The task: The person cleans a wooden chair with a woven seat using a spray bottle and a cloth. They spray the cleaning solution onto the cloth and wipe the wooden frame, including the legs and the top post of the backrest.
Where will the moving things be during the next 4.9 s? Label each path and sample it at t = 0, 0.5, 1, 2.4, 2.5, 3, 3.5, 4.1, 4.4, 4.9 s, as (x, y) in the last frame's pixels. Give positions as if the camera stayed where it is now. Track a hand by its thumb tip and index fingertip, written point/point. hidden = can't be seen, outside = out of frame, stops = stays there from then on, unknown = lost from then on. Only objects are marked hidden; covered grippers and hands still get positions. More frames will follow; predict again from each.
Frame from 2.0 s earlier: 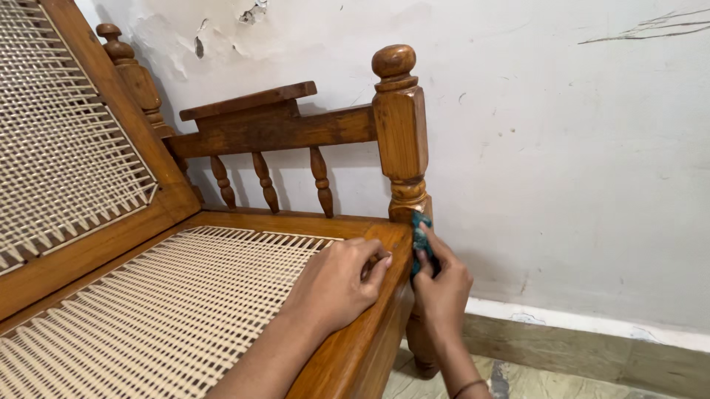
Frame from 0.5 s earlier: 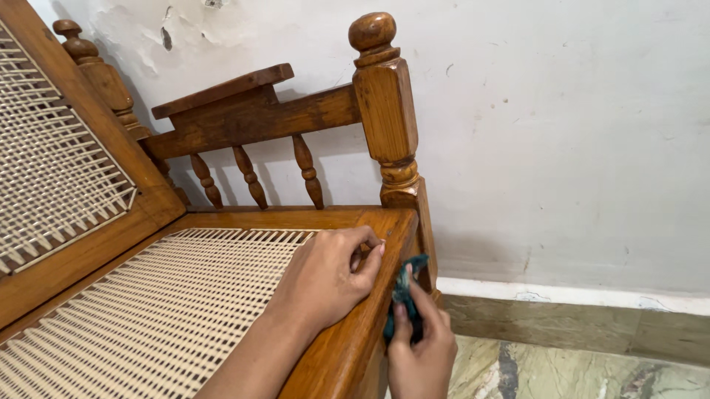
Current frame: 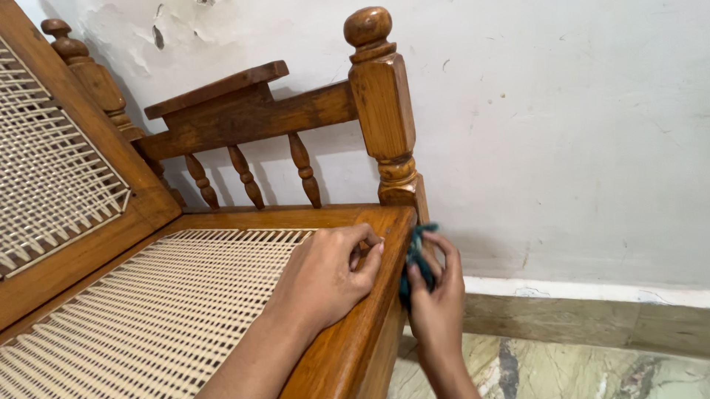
dark teal cloth: (417, 264) (415, 245) (417, 265) (405, 308) (410, 291) (400, 326) (383, 372) outside (389, 372) (396, 349)
left hand: (374, 252)/(372, 256) (380, 250)/(374, 247) (375, 253)/(374, 246) (376, 254)/(374, 247) (378, 255)/(373, 247) (375, 257)/(374, 253) (376, 253)/(372, 252) (376, 277)/(372, 269) stops
right hand: (414, 277)/(427, 239) (415, 261)/(422, 223) (413, 266)/(415, 235) (398, 309)/(404, 277) (402, 288)/(406, 260) (391, 332)/(397, 302) (375, 373)/(384, 339) outside/(378, 360) (379, 381)/(389, 339) (384, 356)/(389, 317)

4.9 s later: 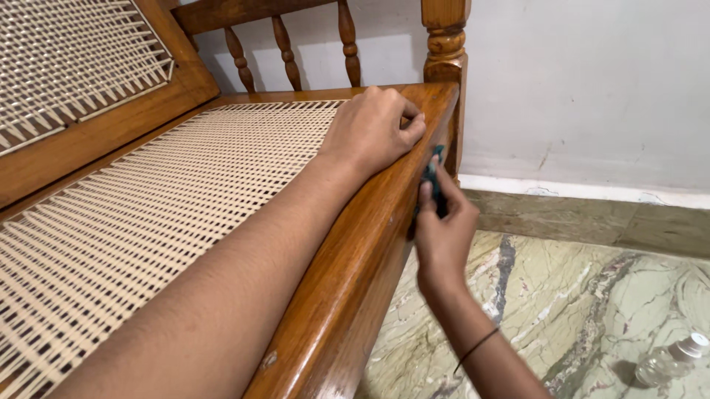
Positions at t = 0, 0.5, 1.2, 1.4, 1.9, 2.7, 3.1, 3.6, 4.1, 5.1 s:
dark teal cloth: (433, 183) (419, 203) (452, 126) (454, 127) (439, 162) (450, 121) (442, 137) (450, 131) (453, 123) (448, 133)
left hand: (420, 123)/(415, 123) (427, 121)/(414, 128) (430, 100)/(411, 95) (435, 96)/(414, 85) (431, 90)/(431, 81) (428, 77)/(434, 63) (445, 44)/(436, 65) (454, 42)/(443, 85) (453, 49)/(442, 86) (451, 53)/(438, 85)
right hand: (423, 185)/(429, 159) (412, 205)/(422, 181) (445, 127)/(451, 109) (449, 135)/(457, 110) (432, 164)/(444, 138) (447, 124)/(454, 93) (437, 144)/(448, 116) (445, 131)/(454, 112) (448, 123)/(459, 96) (446, 134)/(449, 114)

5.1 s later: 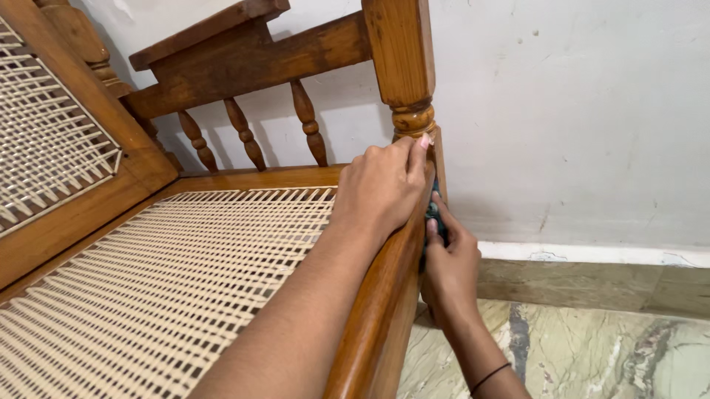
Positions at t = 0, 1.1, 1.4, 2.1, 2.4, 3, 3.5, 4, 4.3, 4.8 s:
dark teal cloth: (435, 218) outside outside (654, 352) (488, 172) (415, 128) (453, 150) (547, 175) (555, 191) (570, 220)
clear spray bottle with white nozzle: hidden hidden hidden outside (517, 330) (482, 183) (572, 161) (668, 165) (676, 191) outside
left hand: (423, 140)/(414, 170) outside outside (623, 372)/(642, 314) (511, 187)/(484, 147) (407, 132)/(391, 116) (441, 128)/(432, 128) (541, 158)/(523, 153) (544, 170)/(518, 166) (553, 201)/(534, 195)
right hand: (431, 220)/(433, 194) outside/(685, 330) outside outside (503, 288)/(529, 272) (448, 165)/(488, 100) (536, 162)/(543, 83) (632, 163)/(634, 97) (643, 194)/(634, 117) (694, 220)/(686, 144)

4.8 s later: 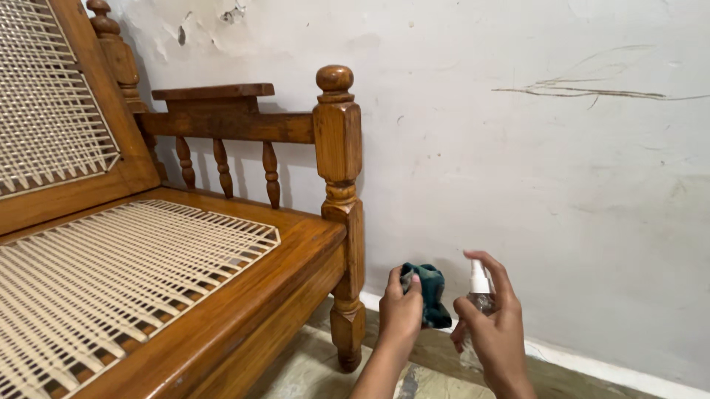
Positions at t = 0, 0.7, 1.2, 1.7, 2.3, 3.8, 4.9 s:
dark teal cloth: (425, 293) (434, 327) (436, 352) (433, 365) (390, 393) (366, 328) (360, 320)
clear spray bottle with white nozzle: (478, 308) (495, 342) outside stops
left hand: (414, 275)/(409, 269) (426, 306)/(421, 298) (430, 333)/(420, 322) (421, 344)/(411, 344) (380, 359)/(375, 360) (335, 344)/(340, 319) (342, 334)/(334, 298)
right hand: (460, 301)/(469, 253) (477, 324)/(498, 301) outside (461, 371)/(480, 363) (404, 384)/(404, 385) (367, 315)/(375, 315) (364, 299)/(364, 296)

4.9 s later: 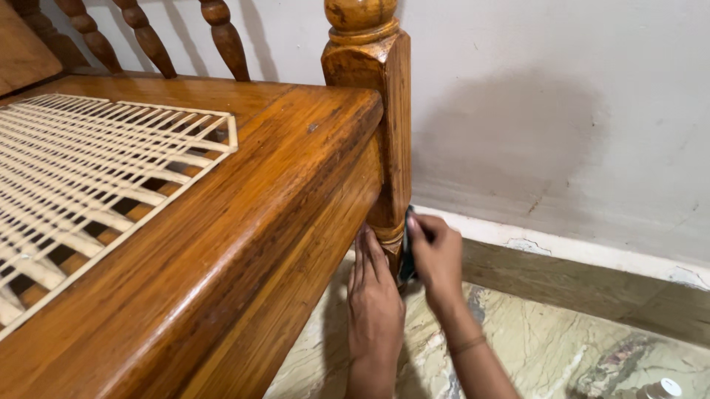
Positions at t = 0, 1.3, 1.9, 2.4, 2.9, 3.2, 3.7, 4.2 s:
dark teal cloth: (407, 249) (420, 252) (426, 257) (422, 262) (416, 279) (411, 290) (410, 293) (414, 283)
left hand: (383, 274)/(364, 225) (403, 238)/(362, 223) (411, 244)/(366, 225) (406, 272)/(380, 235) (390, 306)/(393, 254) (385, 320)/(384, 284) (384, 315)/(387, 283) (400, 315)/(398, 270)
right hand: (410, 219)/(408, 213) (412, 249)/(416, 244) (414, 255)/(426, 238) (411, 272)/(420, 253) (412, 276)/(420, 268) (416, 276)/(423, 268) (417, 261)/(413, 252) (416, 268)/(407, 249)

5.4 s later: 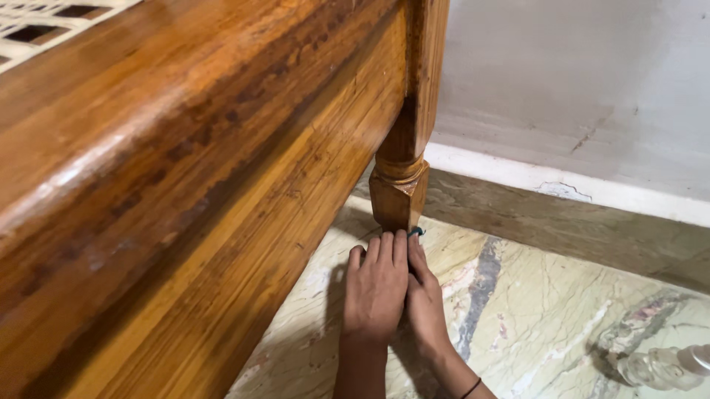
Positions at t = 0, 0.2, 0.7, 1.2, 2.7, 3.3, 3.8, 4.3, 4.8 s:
dark teal cloth: (417, 234) (415, 241) (411, 278) (395, 263) (388, 231) (390, 224) (378, 232) (395, 233) (390, 225)
left hand: (394, 264)/(395, 229) (394, 269)/(397, 230) (400, 273)/(393, 242) (387, 261)/(378, 252) (381, 225)/(389, 226) (383, 209)/(367, 207) (384, 220)/(364, 216) (394, 218)/(377, 214) (394, 216)/(376, 215)
right hand: (408, 271)/(411, 237) (414, 250)/(413, 222) (418, 266)/(425, 257) (409, 244)/(414, 235) (410, 252)/(407, 236) (395, 192)/(436, 129) (382, 145)/(408, 89) (379, 146)/(407, 91) (376, 149)/(408, 93)

